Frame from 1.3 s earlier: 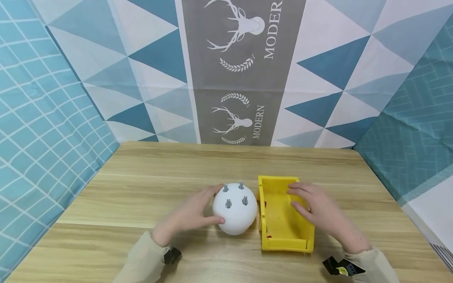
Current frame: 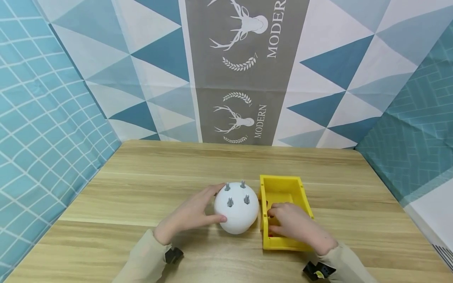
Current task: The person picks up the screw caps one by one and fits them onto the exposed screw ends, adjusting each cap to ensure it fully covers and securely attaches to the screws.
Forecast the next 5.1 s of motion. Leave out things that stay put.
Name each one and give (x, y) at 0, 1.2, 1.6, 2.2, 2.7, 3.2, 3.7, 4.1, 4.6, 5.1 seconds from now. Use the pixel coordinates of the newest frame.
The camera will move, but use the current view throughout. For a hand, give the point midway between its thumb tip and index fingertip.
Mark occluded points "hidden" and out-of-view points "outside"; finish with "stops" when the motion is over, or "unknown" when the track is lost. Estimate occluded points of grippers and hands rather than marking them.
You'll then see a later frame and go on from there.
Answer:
small red screw cap: hidden hidden (274, 219) (285, 211) (286, 207) (278, 204) hidden hidden hidden hidden
right hand: (265, 225) (263, 227) (270, 224) (281, 216) (278, 215) (270, 210) (263, 195) (255, 191) (244, 187) (236, 185)

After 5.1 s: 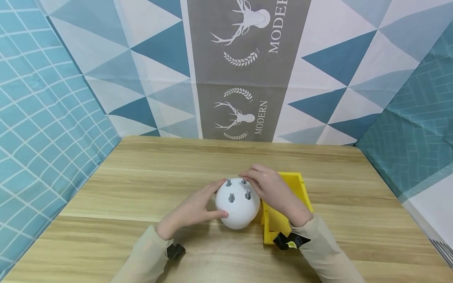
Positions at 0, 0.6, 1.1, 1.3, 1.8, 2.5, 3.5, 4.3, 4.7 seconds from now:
right hand: (238, 181) (231, 181) (227, 180) (226, 179) (222, 180) (220, 180) (219, 182) stops

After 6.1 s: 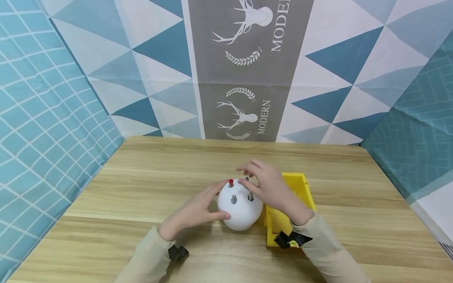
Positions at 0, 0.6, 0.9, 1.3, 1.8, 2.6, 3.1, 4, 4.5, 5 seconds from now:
small red screw cap: hidden (275, 233) (275, 233) (275, 233) (275, 233) (275, 233) (275, 233) (275, 233) (276, 228) (277, 223)
right hand: (234, 178) (257, 187) (268, 192) (278, 205) (281, 216) (294, 226) (294, 231) (274, 235) (272, 232) (272, 231)

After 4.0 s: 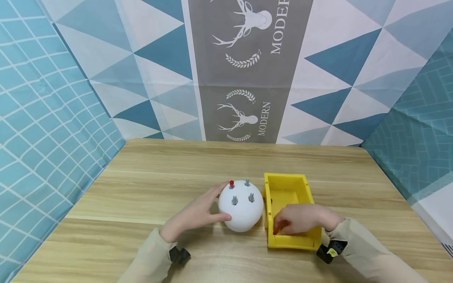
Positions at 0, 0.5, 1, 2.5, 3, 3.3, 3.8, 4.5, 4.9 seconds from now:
small red screw cap: (276, 233) (277, 229) (278, 224) (280, 217) (282, 210) (281, 205) (278, 194) hidden hidden
right hand: (275, 236) (273, 233) (273, 232) (275, 224) (276, 218) (275, 213) (271, 201) (262, 190) (255, 186)

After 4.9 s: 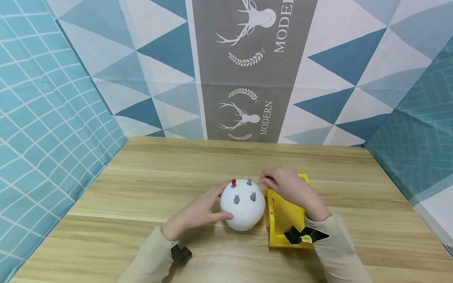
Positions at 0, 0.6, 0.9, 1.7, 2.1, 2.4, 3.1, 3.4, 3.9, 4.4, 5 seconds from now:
right hand: (257, 185) (247, 180) (245, 181) (241, 179) (240, 180) (239, 181) stops

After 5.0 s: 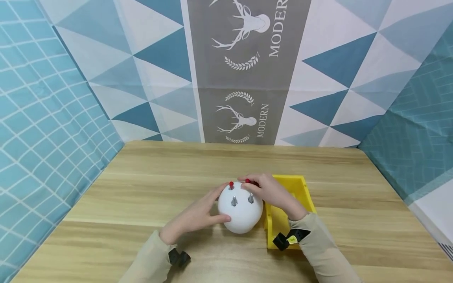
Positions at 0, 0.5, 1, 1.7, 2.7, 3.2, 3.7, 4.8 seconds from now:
right hand: (234, 185) (246, 183) (262, 180) (273, 189) (268, 204) (267, 210) (264, 207) (265, 211)

